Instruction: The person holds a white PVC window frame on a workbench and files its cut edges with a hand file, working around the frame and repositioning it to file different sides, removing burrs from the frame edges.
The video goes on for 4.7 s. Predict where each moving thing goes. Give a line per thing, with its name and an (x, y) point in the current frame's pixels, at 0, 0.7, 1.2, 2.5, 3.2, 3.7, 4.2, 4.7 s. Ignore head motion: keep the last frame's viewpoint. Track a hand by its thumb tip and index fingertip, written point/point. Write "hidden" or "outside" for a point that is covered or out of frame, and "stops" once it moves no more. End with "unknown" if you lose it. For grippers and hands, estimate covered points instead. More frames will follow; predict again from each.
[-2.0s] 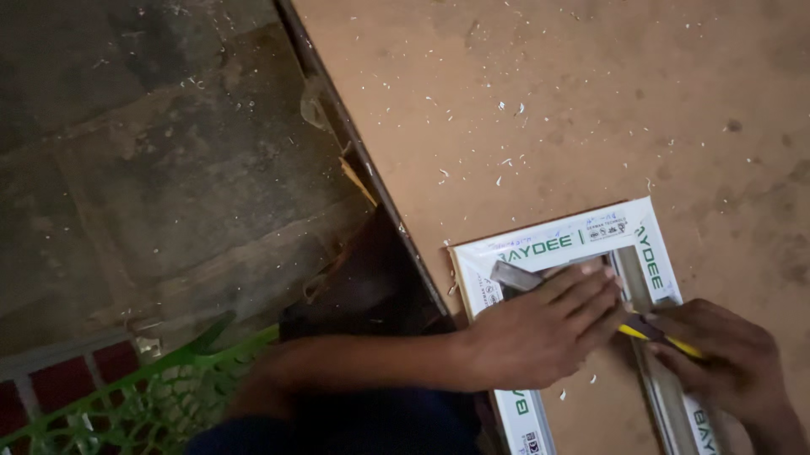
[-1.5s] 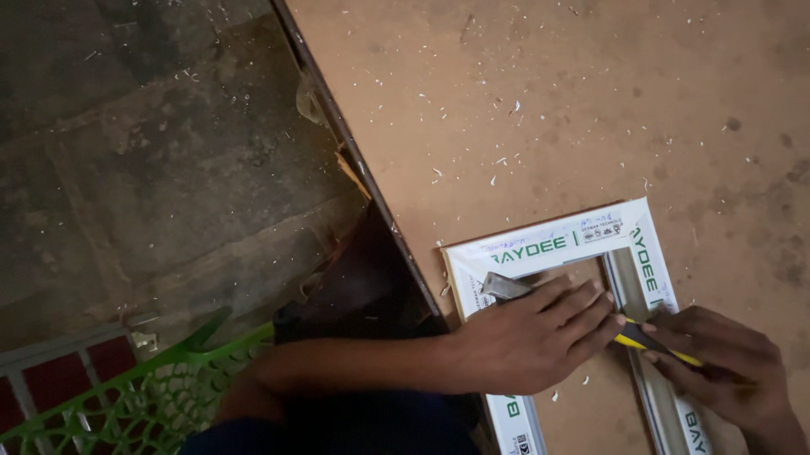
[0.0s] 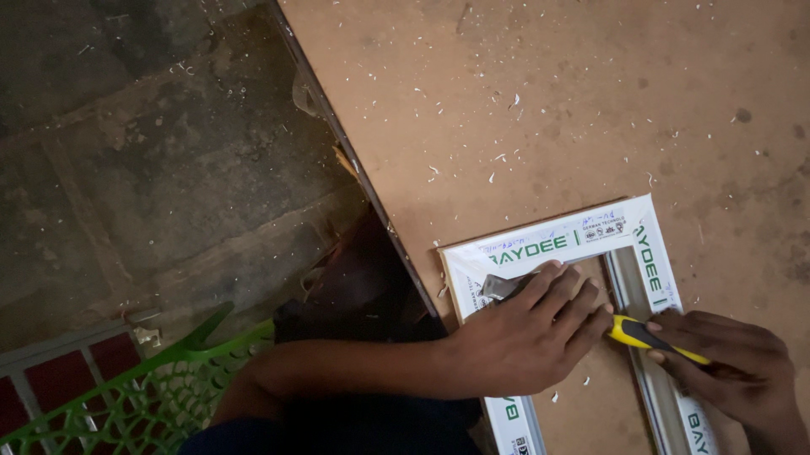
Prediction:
white PVC window frame: (582, 336) (585, 337) (588, 341) (592, 340) (592, 339) (597, 337) stops
chisel-like hand file with yellow and black handle: (607, 325) (596, 329) (600, 330) (602, 347) (591, 348) (585, 348) (578, 351) (550, 343)
left hand: (579, 347)/(598, 301) (570, 347)/(581, 298) (571, 355)/(585, 301) (583, 370)/(598, 316) (580, 366)/(590, 319) (577, 358)/(586, 315) (577, 368)/(587, 323) (551, 400)/(596, 338)
right hand: (660, 357)/(660, 318) (653, 368)/(652, 336) (655, 365)/(651, 330) (660, 389)/(651, 350) (642, 395)/(633, 358) (627, 387)/(625, 355) (614, 392)/(614, 362) (571, 388)/(571, 362)

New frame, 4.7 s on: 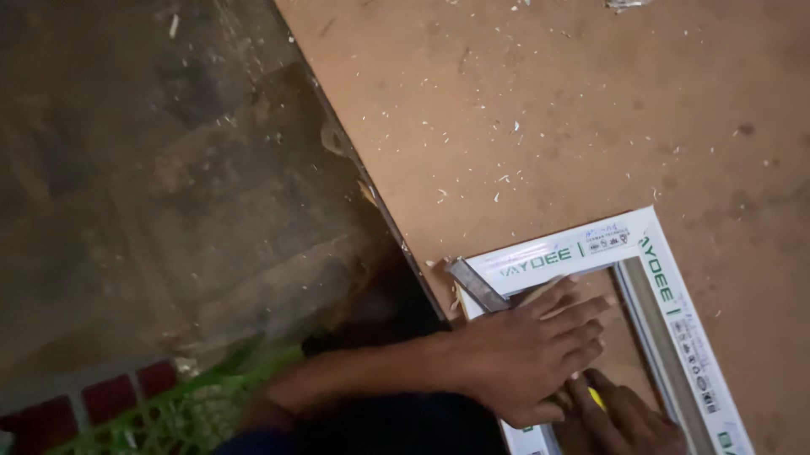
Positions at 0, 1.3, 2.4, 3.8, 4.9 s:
white PVC window frame: (601, 346) (588, 345) (590, 348) (580, 333) (583, 335)
chisel-like hand file with yellow and black handle: (557, 356) (590, 361) (572, 367) (580, 354) (614, 294)
left hand: (556, 411)/(598, 346) (574, 384)/(598, 328) (582, 398)/(577, 331) (569, 391)/(595, 334) (561, 395)/(573, 344)
right hand: (585, 407)/(582, 379) (661, 407)/(653, 368) (611, 401)/(620, 374) (627, 395)/(630, 354) (647, 331)/(665, 310)

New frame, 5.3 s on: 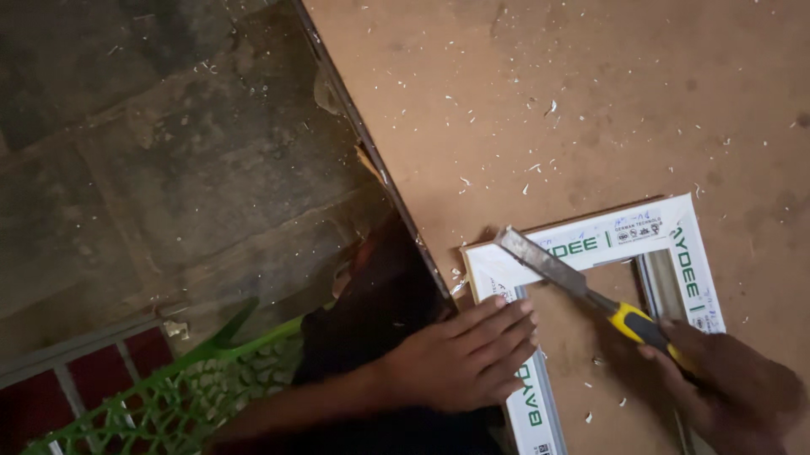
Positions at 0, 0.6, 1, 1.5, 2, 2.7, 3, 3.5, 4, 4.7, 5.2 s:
white PVC window frame: (605, 336) (613, 334) (614, 331) (616, 336) (614, 334) (617, 339) (618, 338) (619, 336) (619, 336) (611, 337) (615, 362)
chisel-like hand file with yellow and black handle: (610, 310) (630, 323) (635, 325) (626, 323) (638, 327) (623, 320) (622, 319) (617, 318) (618, 317) (643, 265) (666, 247)
left hand: (522, 383)/(529, 336) (577, 369)/(618, 300) (576, 363)/(620, 299) (580, 361)/(615, 300) (578, 360)/(622, 299) (581, 361)/(614, 296) (579, 359)/(611, 295) (581, 361)/(612, 295) (575, 361)/(606, 295) (500, 351)/(494, 288) (445, 230)/(440, 203)
right hand: (658, 351)/(677, 322) (686, 370)/(699, 332) (694, 372)/(706, 336) (682, 369)/(701, 333) (697, 366)/(711, 336) (678, 360)/(695, 329) (669, 365)/(686, 328) (676, 367)/(682, 338) (670, 357)/(682, 322) (673, 310)/(702, 293) (710, 290)/(734, 282)

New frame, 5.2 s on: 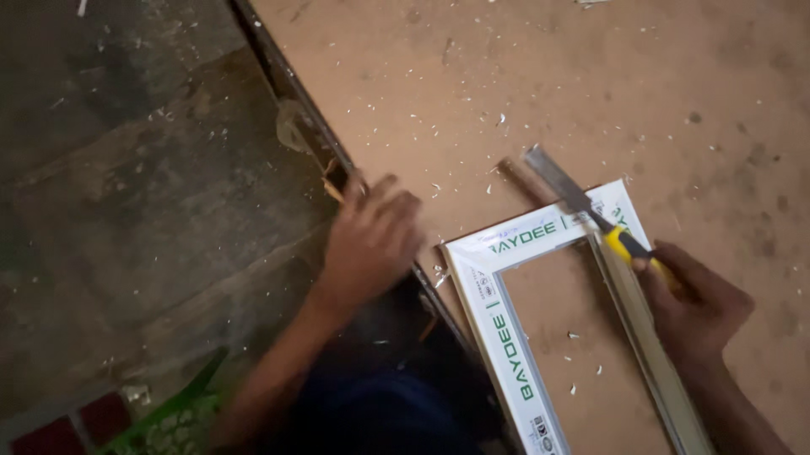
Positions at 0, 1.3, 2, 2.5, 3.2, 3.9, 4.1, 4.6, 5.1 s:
white PVC window frame: (582, 336) outside (580, 440) (579, 437) (577, 436) (572, 441) (576, 444) (568, 441) (567, 444)
chisel-like hand file with yellow and black handle: (606, 229) outside (671, 398) (694, 247) (659, 221) (724, 375) (738, 384) (712, 375) (709, 372)
left hand: (419, 231)/(413, 206) (427, 368)/(439, 301) (499, 335)/(507, 290) (496, 296)/(487, 226) (496, 294)/(485, 228) (503, 266)/(513, 248) (503, 254)/(498, 246) (506, 263)/(497, 255) (486, 270)/(479, 266)
right hand: (646, 259)/(662, 250) outside (602, 398)/(649, 342) (570, 239)/(563, 243) (545, 224)/(546, 234) (608, 335)/(587, 335) (629, 345)/(608, 346) (612, 342)/(596, 344) (610, 343)/(594, 344)

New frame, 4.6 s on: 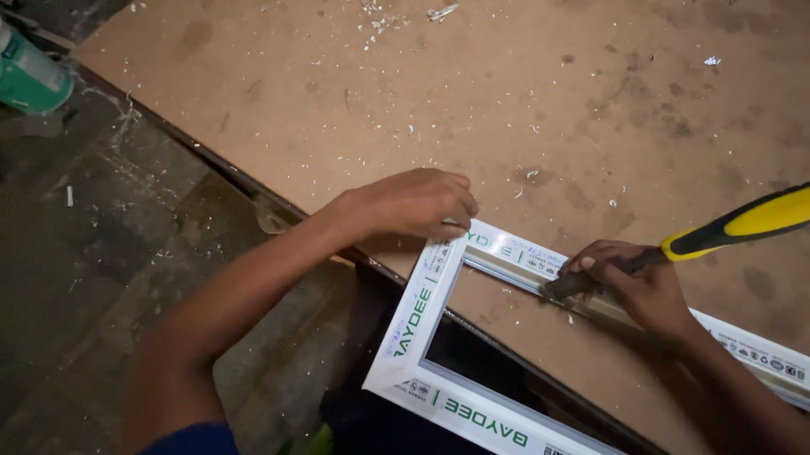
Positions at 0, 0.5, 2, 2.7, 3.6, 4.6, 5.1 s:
white PVC window frame: (589, 364) (592, 366) (564, 353) (565, 357) (573, 352) stops
chisel-like hand file with yellow and black handle: (677, 248) (675, 246) (573, 168) (524, 139) (711, 255) (698, 255) (701, 255)
left hand: (456, 233)/(447, 230) (445, 247)/(438, 246) (411, 269)/(400, 262) (420, 297)/(417, 257) (455, 246)/(438, 210) (451, 235)/(442, 224) (443, 238)/(436, 217)
right hand: (586, 261)/(576, 270) (586, 263)/(575, 271) (486, 211)/(484, 219) (457, 200)/(456, 205) (664, 249)/(650, 253) stops

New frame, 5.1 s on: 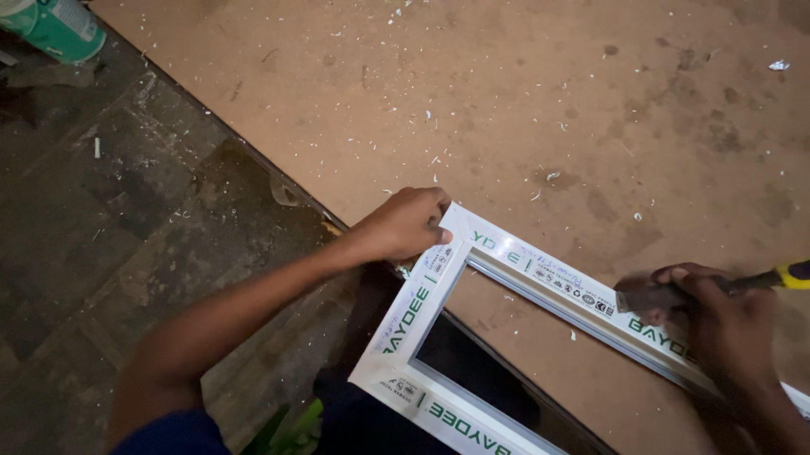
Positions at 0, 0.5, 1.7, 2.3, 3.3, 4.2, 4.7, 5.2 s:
white PVC window frame: (570, 372) (568, 369) (578, 372) (560, 380) (558, 366) (559, 356) (555, 345) (558, 336)
chisel-like hand file with yellow and black handle: (732, 286) (732, 284) (764, 331) outside (538, 337) (547, 337) (545, 355) (533, 333)
left hand: (450, 235)/(446, 212) (432, 204)/(448, 205) (434, 240)/(426, 223) (430, 390)/(433, 365) (461, 330)/(496, 284) (465, 344)/(497, 275) (461, 327)/(496, 278) (451, 323)/(494, 267)
right hand: (685, 272)/(666, 276) (683, 273)/(664, 276) (687, 298)/(663, 299) outside/(559, 404) (569, 412)/(585, 376) (602, 423)/(610, 390) (587, 445)/(600, 415) (564, 415)/(579, 384)

